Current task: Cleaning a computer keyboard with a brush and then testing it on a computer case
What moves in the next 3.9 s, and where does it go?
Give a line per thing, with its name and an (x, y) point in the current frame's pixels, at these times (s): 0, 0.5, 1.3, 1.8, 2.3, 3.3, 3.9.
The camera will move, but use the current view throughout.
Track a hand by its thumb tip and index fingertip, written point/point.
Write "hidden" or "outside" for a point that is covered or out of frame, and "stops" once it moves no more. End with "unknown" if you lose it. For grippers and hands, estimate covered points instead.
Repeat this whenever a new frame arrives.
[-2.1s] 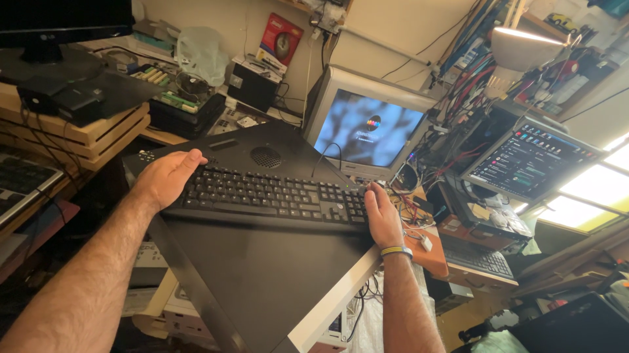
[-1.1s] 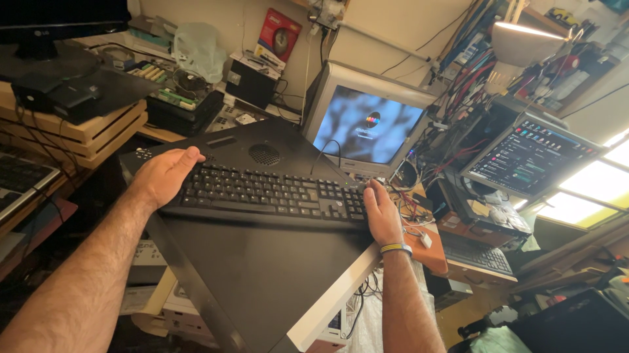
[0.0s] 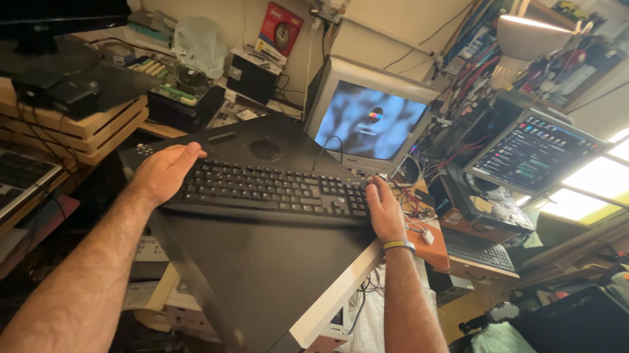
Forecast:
left hand: (196, 142)/(204, 155) (199, 142)/(199, 153) (196, 141)/(204, 157) (187, 148)/(200, 158) (198, 165)/(202, 154) (282, 212)/(279, 171) (235, 209)/(236, 162)

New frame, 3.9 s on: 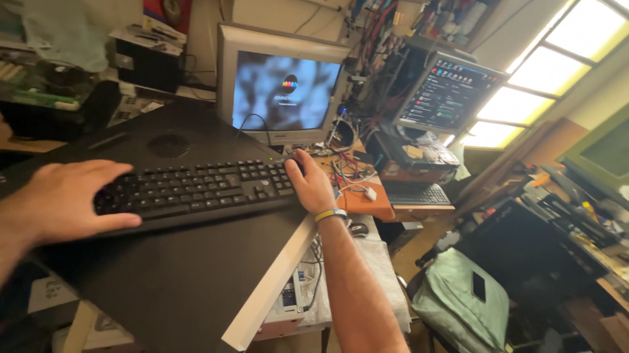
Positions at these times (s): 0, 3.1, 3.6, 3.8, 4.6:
left hand: (137, 221)/(127, 167) (73, 178)/(75, 161) (64, 177)/(75, 162) (65, 177)/(77, 165) (50, 168)/(76, 164)
right hand: (289, 162)/(296, 151) (288, 161)/(296, 151) (288, 162)/(296, 151) (290, 163)/(298, 152) (373, 211)/(377, 199)

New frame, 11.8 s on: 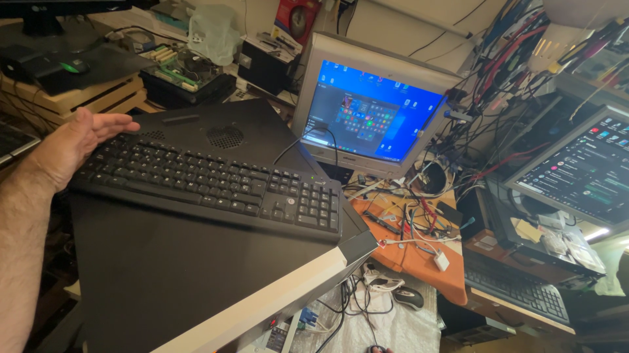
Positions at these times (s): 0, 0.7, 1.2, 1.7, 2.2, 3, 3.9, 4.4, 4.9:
thin black keyboard cable: (314, 128) (314, 128) (314, 128) (314, 128) (314, 128) (314, 128) (314, 128) (318, 131) (300, 124)
left hand: (83, 104)/(133, 123) (87, 103)/(135, 121) (87, 106)/(135, 122) (94, 108)/(136, 123) (91, 107)/(136, 122) (100, 110)/(136, 123) (106, 120)/(137, 122) (89, 137)/(108, 124) (79, 137)/(100, 128)

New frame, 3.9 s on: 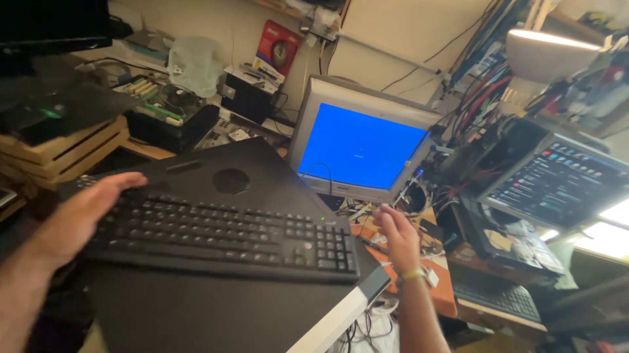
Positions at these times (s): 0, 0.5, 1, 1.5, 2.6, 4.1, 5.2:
thin black keyboard cable: (319, 164) (312, 167) (296, 162) (286, 173) (281, 180) stops
left hand: (115, 184)/(141, 179) (84, 197)/(101, 178) (75, 198)/(90, 182) (80, 195)/(98, 183) (102, 175)/(141, 183) (104, 180)/(138, 184) (103, 181)/(125, 174)
right hand: (383, 217)/(377, 209) (329, 198)/(333, 184) (311, 196)/(308, 185) (283, 210)/(276, 193) (380, 280)/(369, 263) outside/(270, 336) outside/(275, 336)

